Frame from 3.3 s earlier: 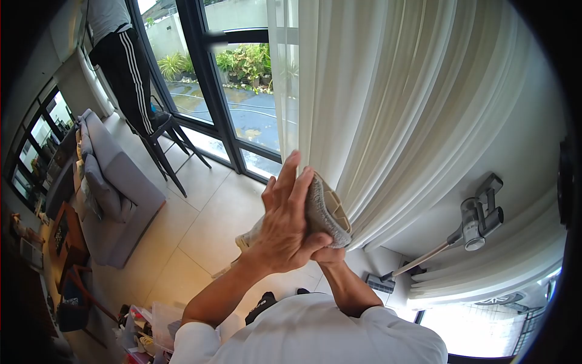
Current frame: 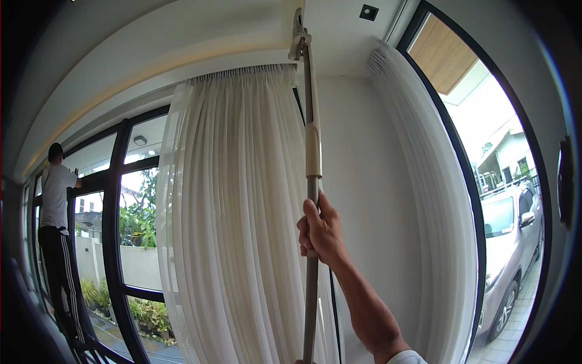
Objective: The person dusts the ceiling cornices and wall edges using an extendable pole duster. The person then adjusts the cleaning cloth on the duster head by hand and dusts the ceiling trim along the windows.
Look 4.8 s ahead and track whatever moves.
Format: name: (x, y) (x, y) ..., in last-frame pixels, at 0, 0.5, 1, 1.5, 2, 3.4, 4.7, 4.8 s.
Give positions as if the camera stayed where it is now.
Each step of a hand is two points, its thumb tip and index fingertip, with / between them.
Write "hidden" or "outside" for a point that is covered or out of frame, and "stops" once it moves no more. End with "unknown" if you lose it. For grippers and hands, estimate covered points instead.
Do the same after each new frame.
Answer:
extendable pole duster with grey cloth head: (313, 187) (298, 195) (307, 176) (309, 169) (309, 172) (314, 185) (323, 180) (323, 181)
left hand: outside (300, 309)/(300, 314) (314, 289)/(328, 305) (317, 259)/(332, 280) (313, 231)/(330, 257) (321, 246)/(336, 271) (331, 241)/(347, 265) (330, 240)/(345, 265)
right hand: (306, 203)/(310, 192) (297, 140)/(303, 128) (302, 118)/(294, 117) (300, 107)/(295, 104) (299, 107)/(295, 106) (303, 126)/(300, 122) (311, 124)/(306, 123) (310, 124)/(306, 122)

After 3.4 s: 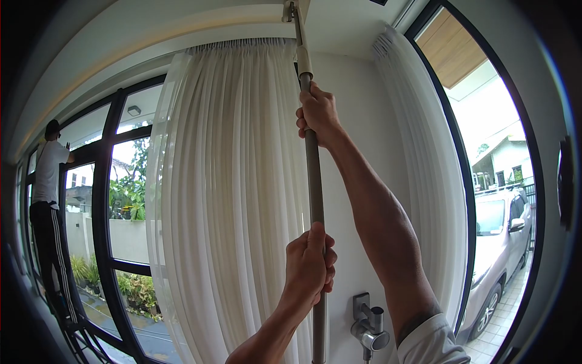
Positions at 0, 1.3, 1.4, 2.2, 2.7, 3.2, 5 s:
extendable pole duster with grey cloth head: (313, 155) (322, 151) (322, 152) (312, 164) (308, 194) (321, 307) (209, 172)
left hand: (317, 220)/(330, 248) (328, 215)/(342, 242) (326, 214)/(340, 242) (315, 222)/(329, 248) (314, 263)/(321, 283) (251, 361)/(252, 361) (215, 313)/(215, 315)
right hand: (304, 95)/(301, 90) (312, 93)/(307, 92) (311, 93)/(307, 91) (304, 108)/(302, 101) (303, 142)/(300, 129) (317, 201)/(318, 217) (217, 195)/(214, 178)

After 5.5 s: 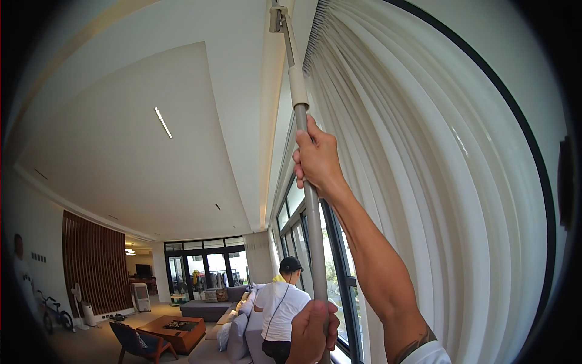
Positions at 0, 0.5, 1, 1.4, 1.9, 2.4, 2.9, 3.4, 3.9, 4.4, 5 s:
extendable pole duster with grey cloth head: (310, 191) (307, 185) (304, 182) (310, 176) (311, 187) (311, 200) (303, 208) (294, 215) (286, 223) (288, 253) (317, 320)
left hand: (315, 300)/(336, 310) (314, 290)/(333, 303) (313, 292)/(333, 305) (323, 279)/(349, 294) (316, 272)/(342, 295) (318, 279)/(340, 297) (309, 276)/(328, 293) (299, 273)/(316, 289) (288, 273)/(305, 288) (288, 287)/(301, 301) (317, 363)/outside
right hand: (299, 135)/(307, 120) (295, 118)/(302, 103) (289, 110)/(297, 96) (295, 104)/(299, 93) (290, 104)/(299, 90) (293, 132)/(297, 116) (289, 148)/(293, 132) (281, 162)/(283, 150) (276, 173)/(282, 157) (272, 189)/(274, 191) (312, 259)/(308, 265)

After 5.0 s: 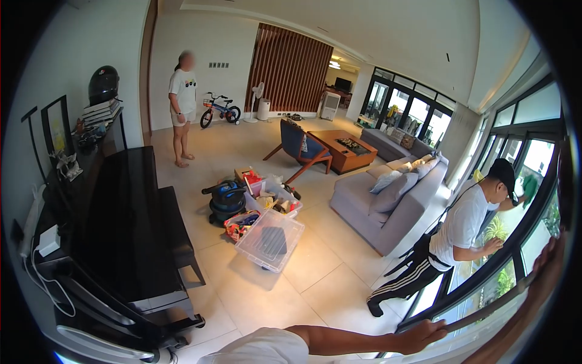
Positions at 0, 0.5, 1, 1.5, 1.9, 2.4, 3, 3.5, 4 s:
extendable pole duster with grey cloth head: (505, 298) (464, 298) (439, 196) (399, 219) (379, 237) (359, 238) (338, 231) (336, 233) (356, 237)
left hand: (445, 331)/(440, 334) (423, 306)/(428, 275) (426, 240)/(416, 191) (342, 257)/(342, 245) (325, 284)/(323, 275) (321, 282)/(316, 272) (315, 285)/(310, 269) (280, 267)/(273, 252) (288, 160)/(266, 130)

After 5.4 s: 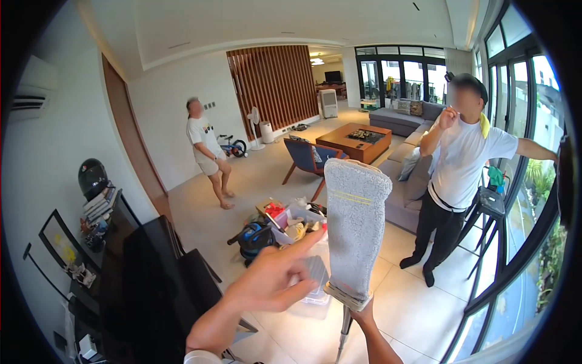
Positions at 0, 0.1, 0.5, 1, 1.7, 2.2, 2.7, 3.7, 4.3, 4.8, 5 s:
extendable pole duster with grey cloth head: (352, 259) (356, 260) (374, 262) (353, 254) (370, 243) (368, 247) (382, 263) (366, 286) (362, 283) (383, 270) (358, 273)
left hand: (312, 285)/(321, 229) (338, 277)/(346, 222) (332, 283)/(314, 239) (385, 235)/(353, 183) (377, 287)/(368, 251) (375, 292)/(367, 258) (259, 234)/(267, 244) (356, 288)/(353, 253) (388, 295)/(367, 237) (370, 326)/(363, 280) (371, 276)/(350, 203)
right hand: (343, 299)/(347, 287) (346, 302)/(349, 291) (351, 301)/(356, 290) (340, 296)/(348, 281) (346, 301)/(354, 285) (343, 304)/(353, 287) (346, 304)/(356, 288) (378, 323)/(383, 265) (367, 307)/(364, 265) (383, 317)/(386, 276) (364, 316)/(369, 277)

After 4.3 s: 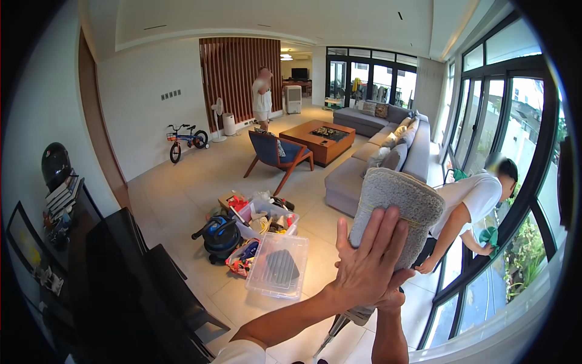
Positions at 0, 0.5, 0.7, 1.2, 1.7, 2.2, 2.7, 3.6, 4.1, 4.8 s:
extendable pole duster with grey cloth head: (382, 264) (393, 252) (379, 255) (411, 280) (427, 306) (441, 335) (494, 321) (428, 294) (418, 284) (436, 284)
left hand: (413, 269)/(398, 218) (393, 303)/(382, 262) (414, 249)/(392, 186) (285, 225)/(266, 181) (208, 264)/(177, 181) (213, 272)/(187, 202) (189, 252)/(165, 188) (290, 287)/(288, 239) (451, 297)/(451, 234) (435, 329)/(434, 294)
right hand: (385, 286)/(370, 250) (398, 295)/(388, 259) (380, 296)/(371, 262) (421, 309)/(399, 261) (432, 335)/(416, 288) outside/(431, 313) (438, 353)/(438, 305) (424, 324)/(420, 280) (408, 312)/(399, 274) (441, 322)/(420, 288)

